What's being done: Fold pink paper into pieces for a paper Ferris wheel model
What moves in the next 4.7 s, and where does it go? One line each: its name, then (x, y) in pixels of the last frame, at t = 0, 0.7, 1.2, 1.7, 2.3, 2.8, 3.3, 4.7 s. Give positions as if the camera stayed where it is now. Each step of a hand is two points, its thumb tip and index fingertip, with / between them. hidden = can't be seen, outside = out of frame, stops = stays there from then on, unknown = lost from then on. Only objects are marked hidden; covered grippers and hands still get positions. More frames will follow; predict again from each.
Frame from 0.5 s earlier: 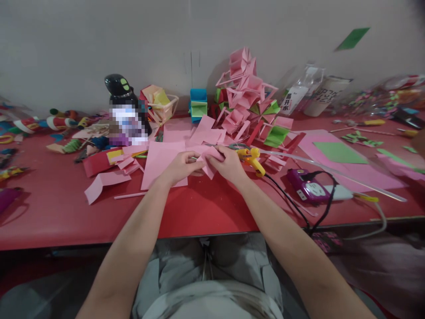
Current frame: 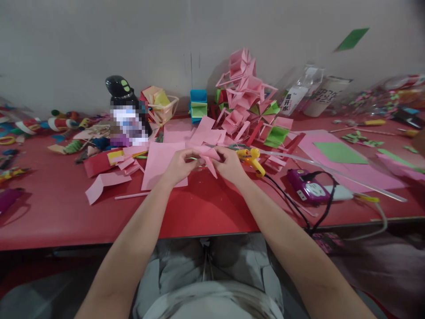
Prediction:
left hand: (208, 161)/(203, 158) (202, 159)/(202, 161) (196, 157)/(194, 162) (201, 156)/(202, 154) (201, 156)/(201, 155) (199, 155)/(200, 152) (203, 157)/(202, 151) (204, 159)/(204, 159)

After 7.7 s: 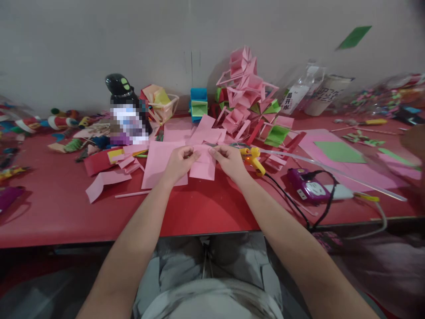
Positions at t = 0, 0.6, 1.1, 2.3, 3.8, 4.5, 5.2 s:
small folded pink paper: (203, 163) (202, 152) (203, 153) (205, 163) (204, 161) (207, 162) (208, 158)
left hand: (202, 153)/(195, 160) (197, 155)/(199, 146) (198, 158)/(200, 155) (202, 156)/(203, 161) (203, 154)/(197, 162) (208, 156)/(204, 161) (209, 158)/(202, 165)
right hand: (208, 150)/(211, 156) (206, 153)/(208, 145) (203, 159)/(202, 158) (203, 155)/(210, 164) (208, 153)/(212, 161) (208, 153)/(211, 161) (214, 148)/(215, 157)

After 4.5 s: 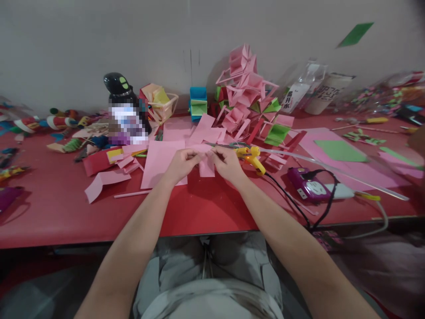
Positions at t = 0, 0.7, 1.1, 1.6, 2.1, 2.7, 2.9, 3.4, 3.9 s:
small folded pink paper: (206, 161) (207, 158) (206, 156) (207, 157) (201, 149) (199, 153) (200, 152) (197, 152) (196, 152)
left hand: (207, 155)/(203, 161) (208, 157)/(202, 164) (205, 157)/(200, 163) (208, 160)/(203, 165) (204, 150)/(194, 158) (199, 147)/(192, 157) (198, 146)/(192, 156) (196, 149)/(192, 149) (201, 150)/(198, 156)
right hand: (208, 153)/(210, 161) (213, 147)/(215, 157) (214, 145)/(214, 155) (215, 145)/(214, 154) (209, 147)/(210, 157) (201, 155)/(208, 163) stops

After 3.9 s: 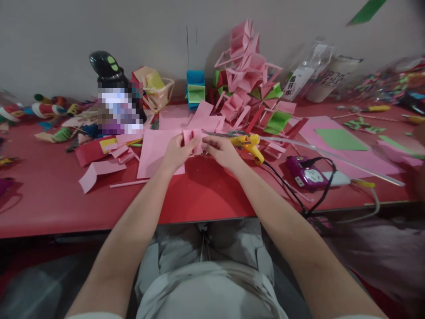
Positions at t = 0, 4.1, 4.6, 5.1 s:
small folded pink paper: (193, 141) (208, 137) (202, 142) (202, 143)
smartphone: (121, 110) (126, 151) stops
left hand: (199, 139)/(196, 145) (141, 150)/(122, 142) (139, 146)/(119, 143) (139, 146)/(121, 144)
right hand: (200, 146)/(201, 146) (208, 135)/(219, 138) (203, 140)/(214, 141) (202, 142)/(212, 141)

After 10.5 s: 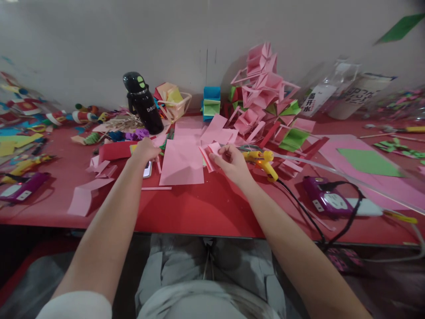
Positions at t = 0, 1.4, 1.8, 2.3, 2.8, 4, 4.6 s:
smartphone: (144, 164) (142, 162) (142, 162) (142, 161) (132, 160) (138, 160) (144, 161)
left hand: (160, 153)/(157, 153) (127, 162)/(126, 162) (130, 157)/(129, 158) (149, 154)/(135, 156) (148, 154)/(128, 153) (154, 155)/(135, 152) (157, 154)/(140, 155)

